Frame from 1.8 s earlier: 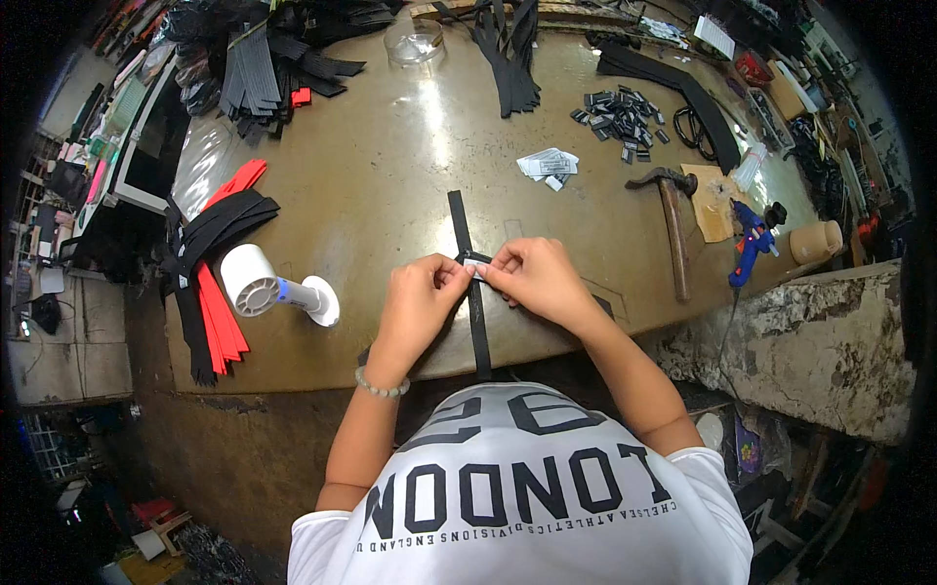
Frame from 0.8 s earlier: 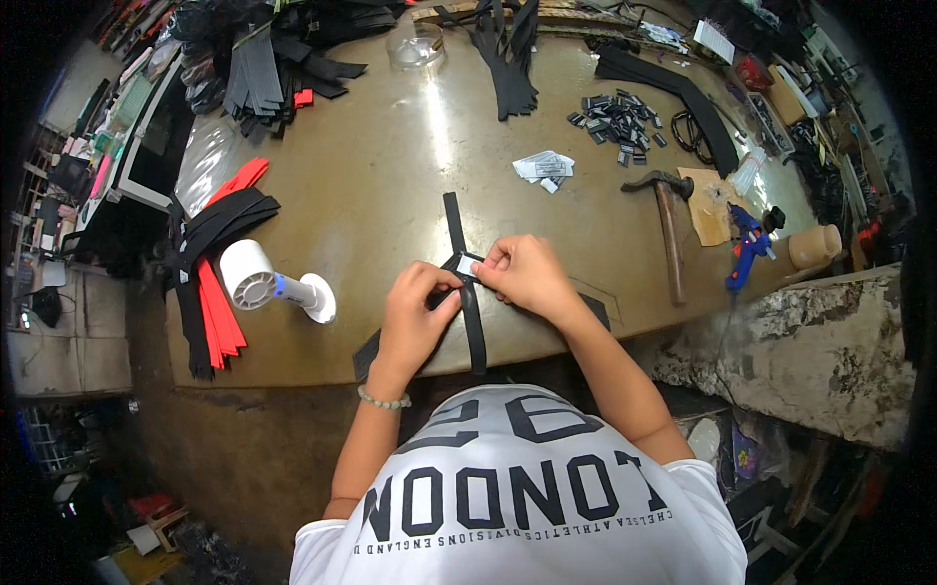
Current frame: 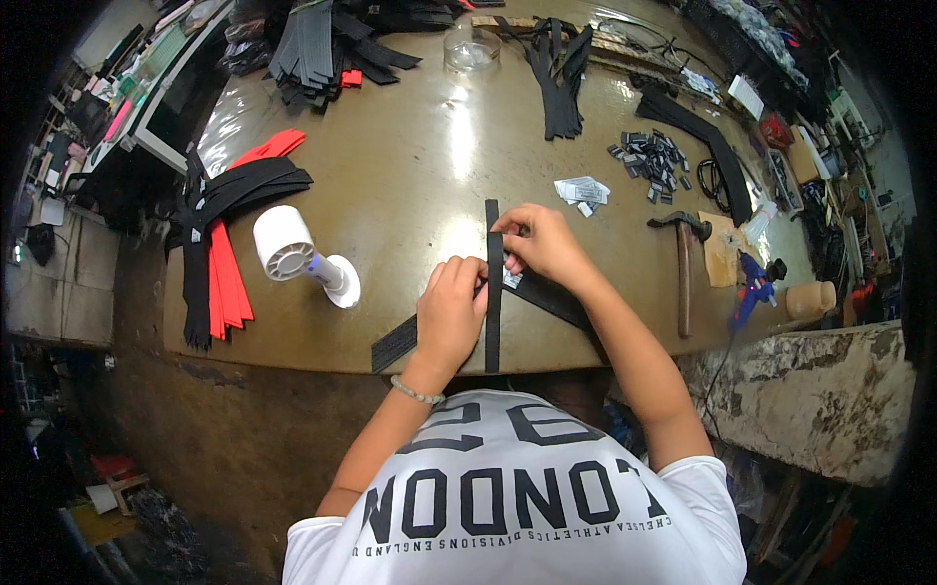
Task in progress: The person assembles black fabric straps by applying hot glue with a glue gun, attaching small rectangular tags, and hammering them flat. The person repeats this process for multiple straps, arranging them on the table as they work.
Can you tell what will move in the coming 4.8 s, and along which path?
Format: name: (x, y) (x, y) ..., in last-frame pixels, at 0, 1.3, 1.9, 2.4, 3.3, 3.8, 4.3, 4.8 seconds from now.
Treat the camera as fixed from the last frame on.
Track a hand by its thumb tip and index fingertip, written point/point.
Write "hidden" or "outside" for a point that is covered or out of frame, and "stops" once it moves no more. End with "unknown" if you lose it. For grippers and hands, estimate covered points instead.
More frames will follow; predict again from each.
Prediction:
black Y-shaped strap assembly: (495, 278) (497, 277) (493, 275) outside hidden hidden hidden hidden
white printed label: (511, 278) (511, 278) (507, 277) outside hidden hidden hidden hidden
claw hammer with wooden handle: (685, 265) (602, 256) (686, 285) (688, 283) (683, 285) (689, 294) stops
long narrow black strap: hidden hidden hidden hidden hidden hidden (517, 162) (542, 149)
left hand: (494, 284)/(481, 272) (507, 284)/(479, 269) (478, 300)/(465, 273) (302, 38)/(308, 11) outside (531, 142)/(529, 129) (510, 174)/(506, 182) (518, 192)/(515, 203)
right hand: (502, 241)/(494, 235) (607, 284)/(611, 290) (686, 297)/(703, 295) (687, 293)/(703, 293) (678, 301)/(696, 297) (583, 401)/(588, 397) (620, 404)/(626, 407) (571, 392)/(564, 405)

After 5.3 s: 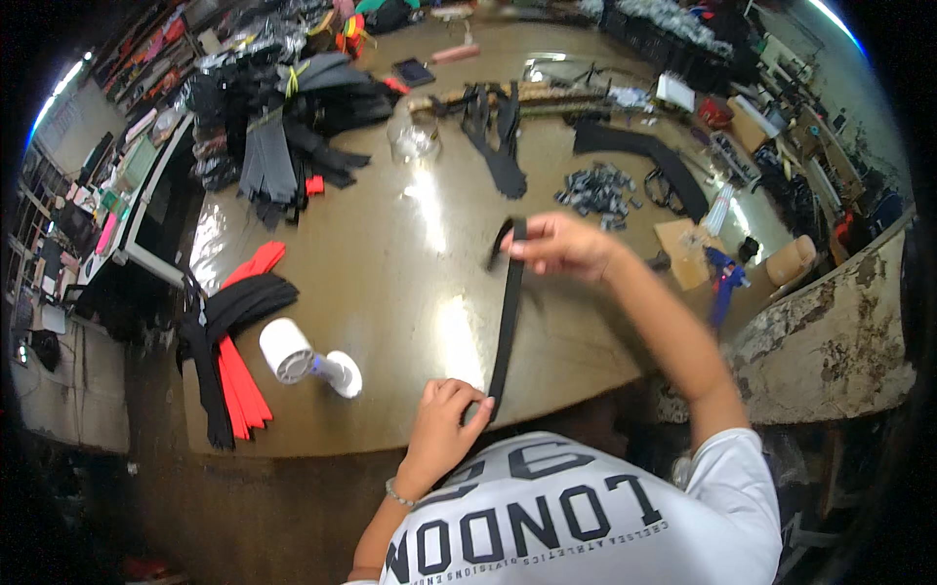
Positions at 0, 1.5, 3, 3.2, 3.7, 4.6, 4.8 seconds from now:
blue hot glue gun: (728, 273) (731, 247) (726, 271) stops
long narrow black strap: (512, 300) (471, 312) (468, 302) stops
wide black V-shaped strap: hidden hidden hidden hidden (660, 145) (640, 81) (549, 105)
left hand: (492, 402)/(482, 400) (500, 429)/(498, 408) (492, 435)/(488, 416) (494, 434)/(488, 416) (499, 430)/(492, 413) stops
right hand: (509, 254)/(501, 251) (713, 255)/(724, 250) (757, 237)/(781, 233) (668, 141)/(682, 136) (655, 148)/(661, 143) (646, 89)/(651, 84) (584, 142)/(577, 113)

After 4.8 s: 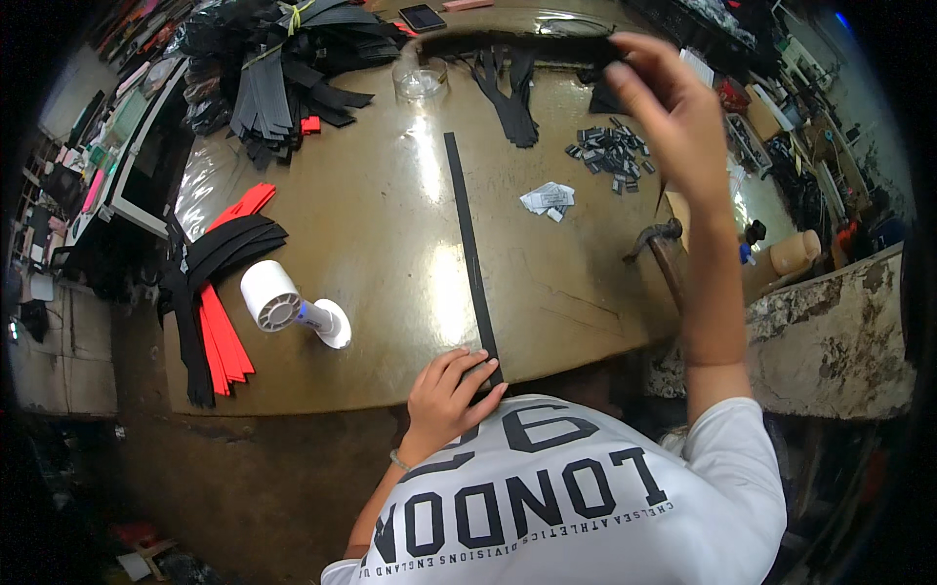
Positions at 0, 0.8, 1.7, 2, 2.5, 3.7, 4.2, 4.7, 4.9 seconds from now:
blue hot glue gun: (744, 252) (744, 252) (744, 252) (700, 199) (530, 234) (735, 249) stops
long narrow black strap: (470, 256) (470, 256) (470, 256) (470, 256) (470, 256) (470, 256) (470, 256) (470, 256) (487, 271)
wide black V-shaped strap: (578, 50) (478, 275) (473, 278) (473, 279) (478, 278) (476, 295) (486, 302) stops
small black rectangular tag: hidden hidden hidden hidden hidden (627, 189) (596, 235) (502, 308) (499, 307)
left hand: (494, 385)/(493, 365) (499, 388)/(492, 365) (454, 302)/(457, 281) (457, 301)/(456, 278) (460, 300)/(459, 278) (463, 318)/(463, 296) (471, 324)/(471, 306) (469, 344)/(474, 320) (479, 402)/(497, 364)
right hand: (612, 92)/(607, 62) (489, 282)/(488, 265) (718, 251)/(745, 259) (682, 217)/(697, 206) (522, 257)/(538, 223) (631, 191)/(642, 199) (599, 239)/(595, 240) (505, 309)/(504, 297) (501, 309)/(502, 298)

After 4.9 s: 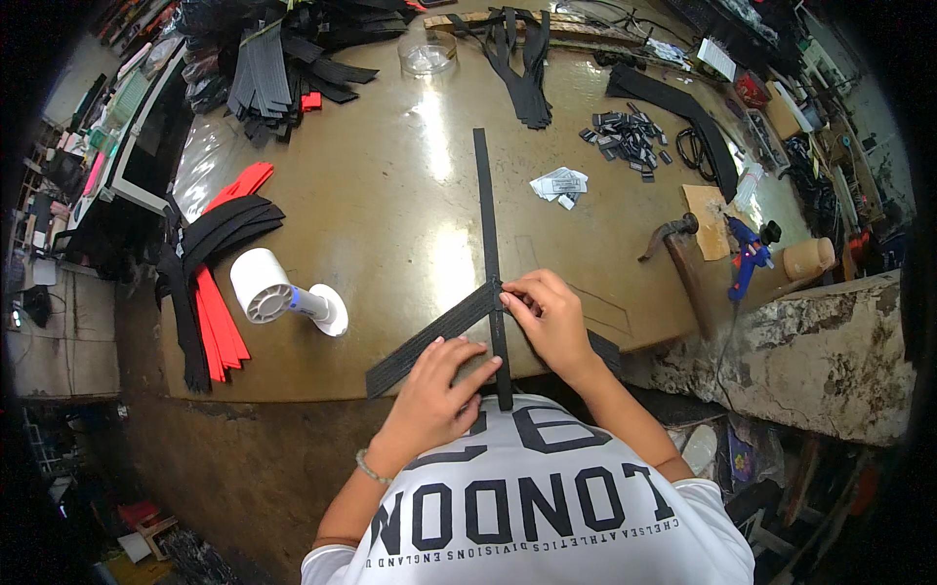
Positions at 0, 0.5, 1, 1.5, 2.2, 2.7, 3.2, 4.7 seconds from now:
claw hammer with wooden handle: (685, 269) (685, 269) (685, 269) (685, 269) (685, 269) (685, 262) (567, 299) (674, 243)
long narrow black strap: (492, 260) (495, 261) (495, 271) (491, 243) (483, 213) (483, 219) (483, 219) (487, 291)
left hand: (479, 394)/(499, 357) (483, 328)/(486, 309) (488, 311)/(483, 300) (494, 308)/(476, 284) (493, 302)/(490, 276) (474, 308)/(473, 277) (440, 309)/(447, 284) (473, 292)/(466, 280)
right hand: (505, 298)/(507, 288) (500, 297)/(504, 286) (502, 297)/(506, 286) (487, 261)/(496, 249) (537, 317)/(509, 296) (672, 258)/(696, 253) (543, 331)/(562, 324) (508, 295)/(486, 261)

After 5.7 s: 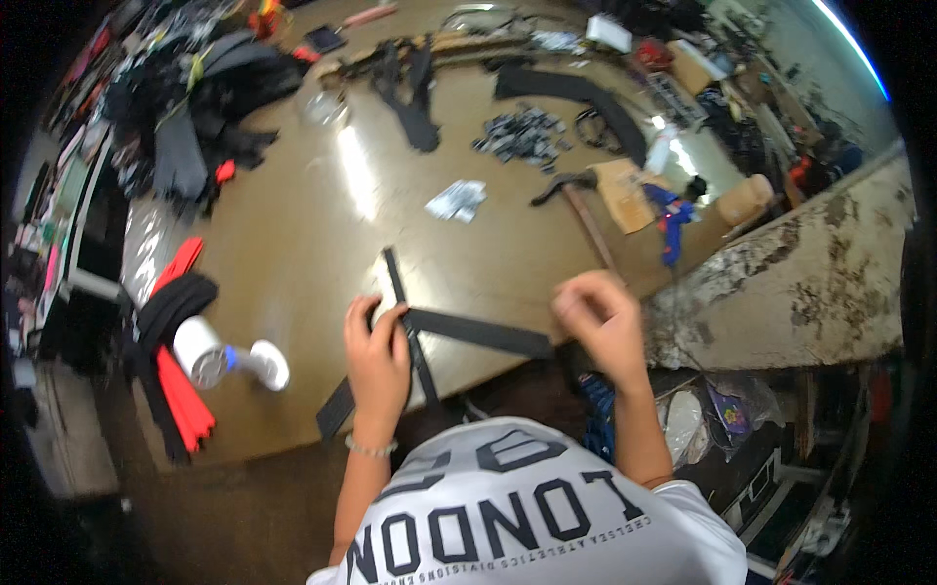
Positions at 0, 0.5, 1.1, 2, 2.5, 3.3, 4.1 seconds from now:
blue hot glue gun: (672, 214) (666, 209) (660, 207) (658, 207) (658, 207) (662, 208) (682, 189)
left hand: (395, 329)/(400, 311) (390, 330)/(390, 299) (391, 330)/(391, 296) (393, 330)/(390, 302) (397, 330)/(391, 297) (399, 324)/(388, 295) (406, 342)/(407, 311)
right hand: (568, 321)/(567, 304) (654, 210)/(673, 202) (648, 210)/(663, 211) (648, 211)/(673, 204) (646, 211)/(665, 208) (652, 217)/(680, 201) (665, 203)/(689, 179)

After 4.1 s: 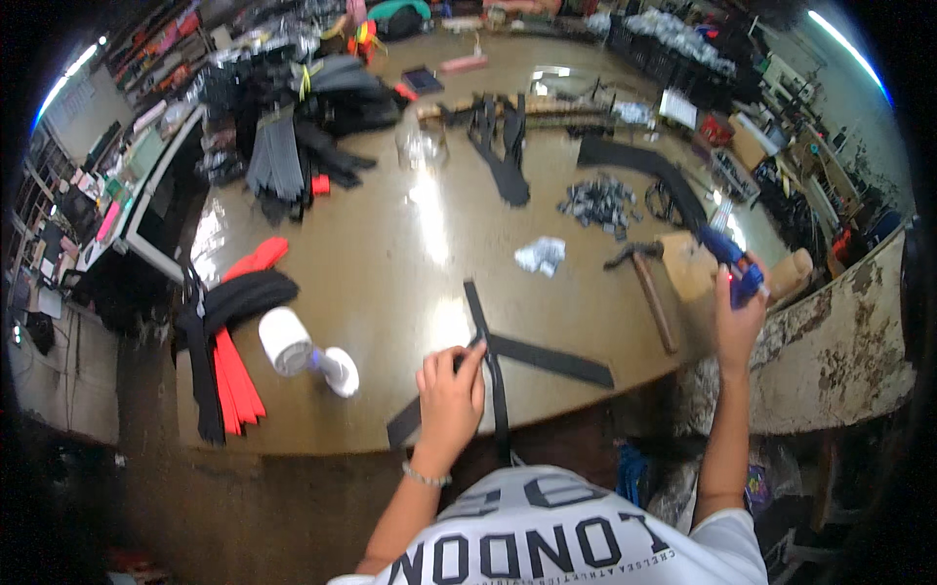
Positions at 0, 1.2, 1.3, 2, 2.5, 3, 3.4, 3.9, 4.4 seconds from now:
blue hot glue gun: (733, 262) (550, 355) (561, 366) (721, 279) stops
white printed label: hidden hidden hidden (543, 251) (501, 345) (516, 344) (537, 352) (524, 355) (516, 374)
small white printed label: hidden hidden hidden hidden (490, 342) (475, 357) (405, 344) (496, 371) (501, 379)
left hand: (475, 375)/(482, 347) (476, 371)/(476, 354) (476, 372)/(476, 355) (469, 370)/(475, 351) (491, 362)/(490, 339) (471, 365)/(467, 351) (396, 351)/(395, 330) (512, 371)/(515, 361) (515, 380)/(512, 372)
right hand: (718, 274)/(740, 254) (551, 373)/(561, 339) (573, 371)/(581, 338) (560, 259)/(556, 245) (517, 341)/(508, 334) (531, 344)/(522, 339) (561, 354)/(558, 346) (529, 373)/(523, 359) (528, 377)/(519, 367)

